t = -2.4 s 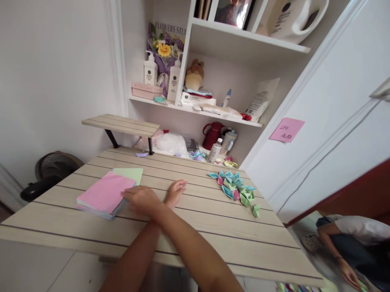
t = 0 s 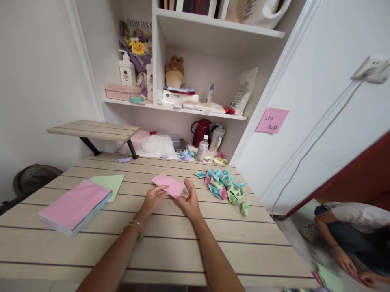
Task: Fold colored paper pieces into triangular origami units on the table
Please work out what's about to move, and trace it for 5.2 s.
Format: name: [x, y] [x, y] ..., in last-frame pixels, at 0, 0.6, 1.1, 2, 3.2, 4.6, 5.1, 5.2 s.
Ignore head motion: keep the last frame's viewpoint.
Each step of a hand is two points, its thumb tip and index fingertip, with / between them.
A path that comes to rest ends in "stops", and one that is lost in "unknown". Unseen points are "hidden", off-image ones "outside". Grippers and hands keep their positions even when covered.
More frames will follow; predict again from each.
pink paper sheet: [169, 186] [170, 187] [171, 186] [172, 189] [175, 203] [175, 198] stops
left hand: [169, 193]/[168, 188] [171, 197]/[170, 195] [168, 191]/[168, 190] [169, 195]/[168, 189] [170, 194]/[171, 199] [170, 197]/[171, 193] stops
right hand: [177, 200]/[185, 182] [180, 195]/[181, 194] [178, 197]/[178, 196] [180, 195]/[180, 189] [179, 201]/[177, 195] [182, 194]/[183, 193] [178, 199]/[177, 193] [179, 197]/[177, 194]

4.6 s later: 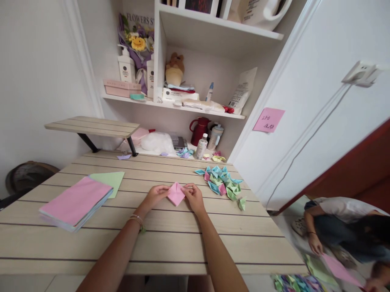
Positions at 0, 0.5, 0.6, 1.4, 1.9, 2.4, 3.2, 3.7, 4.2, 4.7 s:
pink paper sheet: [176, 194] [173, 192] [174, 193] [173, 189] [173, 188] [173, 190] [168, 186] [176, 188] [175, 193] [174, 195]
left hand: [171, 193]/[172, 190] [173, 197]/[172, 188] [173, 195]/[173, 190] [171, 190]/[171, 188] [171, 191]/[172, 183] [171, 191]/[171, 180] unknown
right hand: [183, 190]/[184, 189] [179, 195]/[178, 190] [180, 193]/[178, 190] [178, 195]/[178, 193] [178, 195]/[176, 189] [180, 192]/[177, 187] [174, 193]/[173, 184] [181, 190]/[179, 185] [181, 193]/[179, 190] [178, 194]/[177, 191]

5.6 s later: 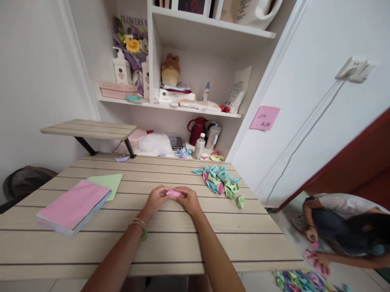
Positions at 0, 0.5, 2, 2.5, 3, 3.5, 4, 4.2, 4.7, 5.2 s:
left hand: [173, 197]/[173, 191] [172, 194]/[172, 191] [172, 193]/[167, 182] [171, 195]/[171, 196] [173, 195]/[173, 192] [172, 195]/[174, 188] [171, 192]/[169, 183] [170, 191]/[171, 189] stops
right hand: [174, 199]/[174, 191] [176, 194]/[177, 187] [177, 193]/[180, 182] [176, 194]/[176, 188] [176, 193]/[176, 188] [177, 192]/[177, 186] [177, 192]/[178, 183] [177, 192]/[175, 189] stops

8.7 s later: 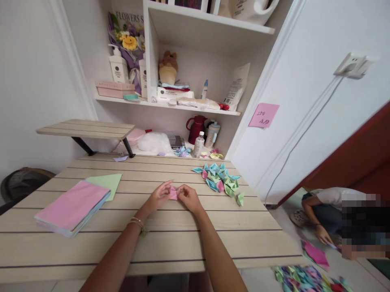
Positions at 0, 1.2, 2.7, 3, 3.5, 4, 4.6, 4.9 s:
pink paper sheet: [173, 194] [173, 197] [171, 194] [173, 195] [173, 190] [172, 190] [200, 176] [197, 177]
left hand: [172, 196]/[173, 184] [174, 201]/[174, 198] [172, 197]/[172, 192] [173, 198]/[172, 194] [168, 189]/[168, 186] [168, 190]/[170, 187] [165, 186]/[166, 183] [166, 187]/[166, 185]
right hand: [178, 194]/[177, 194] [177, 195]/[175, 195] [175, 196]/[178, 195] [176, 197]/[178, 193] [181, 190]/[181, 190] [178, 193]/[177, 192] [201, 185]/[201, 180] [182, 190]/[180, 180]

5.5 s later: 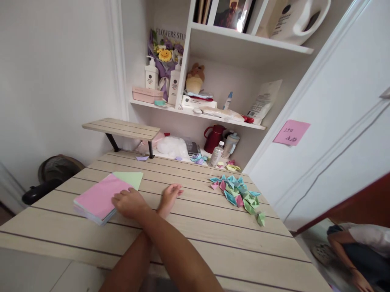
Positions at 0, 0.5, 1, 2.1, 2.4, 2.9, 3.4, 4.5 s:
pink paper sheet: [102, 195] [102, 201] [190, 188] [188, 187] [189, 187] [188, 187] [192, 183] [193, 188]
left hand: [180, 187]/[181, 187] [182, 188]/[182, 187] [187, 195]/[181, 180] [182, 187]/[178, 182] [184, 188]/[181, 179] [192, 198]/[190, 191] [189, 190]/[188, 190] [190, 195]/[187, 190]
right hand: [118, 204]/[118, 206] [125, 198]/[124, 200] [205, 196]/[202, 193] [192, 207]/[193, 189] [193, 203]/[195, 186] [197, 197]/[197, 196] [197, 196]/[196, 195] [200, 195]/[201, 188]

